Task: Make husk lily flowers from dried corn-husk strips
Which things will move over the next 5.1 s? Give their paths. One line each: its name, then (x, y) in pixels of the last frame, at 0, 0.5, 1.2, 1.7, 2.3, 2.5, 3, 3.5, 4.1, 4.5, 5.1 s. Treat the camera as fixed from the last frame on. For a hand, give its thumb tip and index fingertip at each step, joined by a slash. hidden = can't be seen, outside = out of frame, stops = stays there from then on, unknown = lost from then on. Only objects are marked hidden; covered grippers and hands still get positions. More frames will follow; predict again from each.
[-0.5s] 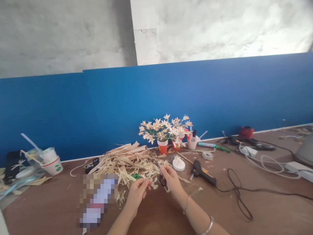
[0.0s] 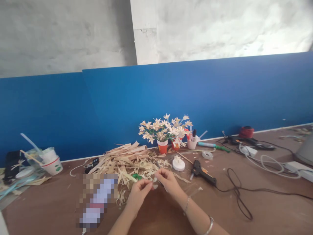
black-handled scissors: (160, 170) (160, 170) (161, 170) (153, 185) (153, 183) (155, 178) (165, 176) (166, 176) (158, 181) (156, 182) (152, 185)
small corn-husk flower piece: (154, 184) (148, 181) (143, 176) (138, 175) (146, 180) (146, 180) (146, 179) (148, 179) (150, 181) (152, 180) (147, 179)
left hand: (153, 182)/(153, 185) (149, 178)/(148, 183) (144, 175)/(143, 181) (140, 173)/(139, 180) (146, 178)/(145, 184) (146, 178)/(145, 184) (147, 178)/(146, 183) (149, 179)/(148, 184) (149, 182)/(151, 186) (151, 182)/(152, 186) (146, 179)/(147, 184)
right hand: (155, 173)/(158, 179) (164, 172)/(162, 172) (161, 172)/(160, 165) (158, 182)/(154, 189) (155, 182)/(153, 185) (154, 176)/(156, 181) (167, 180)/(167, 173) (168, 178)/(165, 172) (167, 176)/(163, 174) (154, 176)/(156, 181) (177, 170)/(171, 161)

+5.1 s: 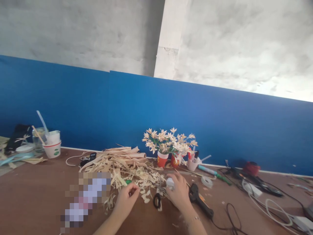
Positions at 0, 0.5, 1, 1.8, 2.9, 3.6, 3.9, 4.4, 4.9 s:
white round spool: (171, 183) (174, 182) (175, 185) (178, 187) stops
small corn-husk flower piece: (139, 189) (140, 188) (140, 188) (141, 187) (141, 194) (147, 193) (147, 194) (147, 198) (147, 197)
left hand: (139, 188)/(139, 194) (138, 188)/(138, 194) (139, 188)/(138, 194) (139, 186)/(139, 192) (143, 197)/(141, 204) (143, 197)/(147, 199) (144, 197)/(149, 198) (143, 199)/(150, 198) (143, 198)/(147, 201)
right hand: (172, 189)/(168, 177) (174, 182)/(172, 177) (179, 181)/(178, 179) (151, 184)/(151, 192) (145, 197)/(140, 200) (145, 202)/(146, 204) stops

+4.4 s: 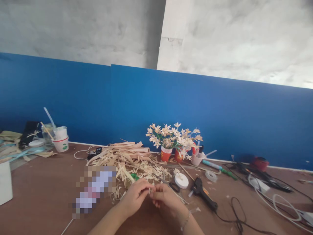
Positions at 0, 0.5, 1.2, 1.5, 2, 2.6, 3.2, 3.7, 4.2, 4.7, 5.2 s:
small corn-husk flower piece: (151, 190) (151, 190) (150, 190) (148, 187) (151, 187) (149, 189) (149, 187) (148, 186) (145, 181) (146, 186) (148, 185)
left hand: (148, 191)/(154, 190) (147, 190)/(151, 193) (147, 189)/(149, 189) (146, 183)/(147, 188) (144, 184)/(147, 174) (148, 189)/(153, 188) (145, 187)/(148, 189) (145, 186)/(147, 189) (143, 179)/(141, 187) (145, 187)/(143, 192) (146, 186)/(148, 190)
right hand: (149, 196)/(152, 198) (148, 195)/(152, 197) (151, 187)/(152, 191) (149, 186)/(151, 189) (151, 183)/(154, 188) (149, 189)/(149, 194) (152, 183)/(153, 187) (155, 180)/(156, 184) (157, 179)/(156, 182) (151, 190)/(148, 191) (150, 183)/(151, 188)

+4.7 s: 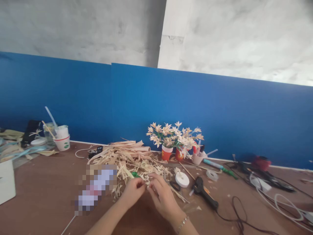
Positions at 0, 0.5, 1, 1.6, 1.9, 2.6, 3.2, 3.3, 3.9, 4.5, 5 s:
left hand: (146, 185)/(144, 191) (147, 185)/(149, 189) (147, 184)/(147, 188) (145, 187)/(147, 189) (145, 186)/(147, 188) (144, 186)/(147, 189) (144, 186)/(148, 190) (144, 187)/(147, 190) (148, 183)/(145, 190) (147, 179)/(145, 186) (146, 178)/(144, 185)
right hand: (152, 189)/(149, 190) (150, 181)/(152, 187) (151, 182)/(153, 182) (153, 188)/(148, 188) (151, 186)/(151, 190) (151, 186)/(150, 189) (151, 187)/(149, 190) (151, 188)/(149, 192) (152, 188)/(149, 190) (153, 186)/(150, 188) (154, 184)/(152, 186)

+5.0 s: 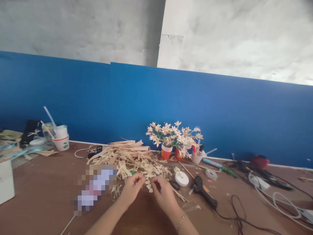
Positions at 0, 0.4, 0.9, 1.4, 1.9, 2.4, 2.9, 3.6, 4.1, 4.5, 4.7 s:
left hand: (145, 178)/(143, 185) (145, 178)/(143, 186) (147, 181)/(145, 188) (144, 177)/(142, 185) (141, 178)/(144, 170) (144, 180)/(146, 183) (145, 182)/(147, 184) (145, 181)/(147, 185) (144, 180)/(146, 180) (146, 180)/(148, 186) (144, 180)/(145, 187)

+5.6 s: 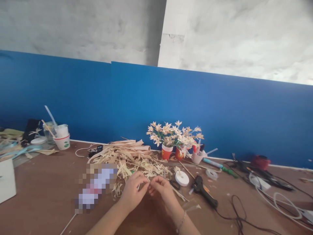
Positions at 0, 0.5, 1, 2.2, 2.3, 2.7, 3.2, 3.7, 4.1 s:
right hand: (150, 182)/(152, 186) (151, 188)/(154, 183) (151, 186)/(149, 188) (150, 189)/(151, 190) (150, 187)/(151, 190) (149, 183)/(150, 188) (152, 190)/(150, 191) stops

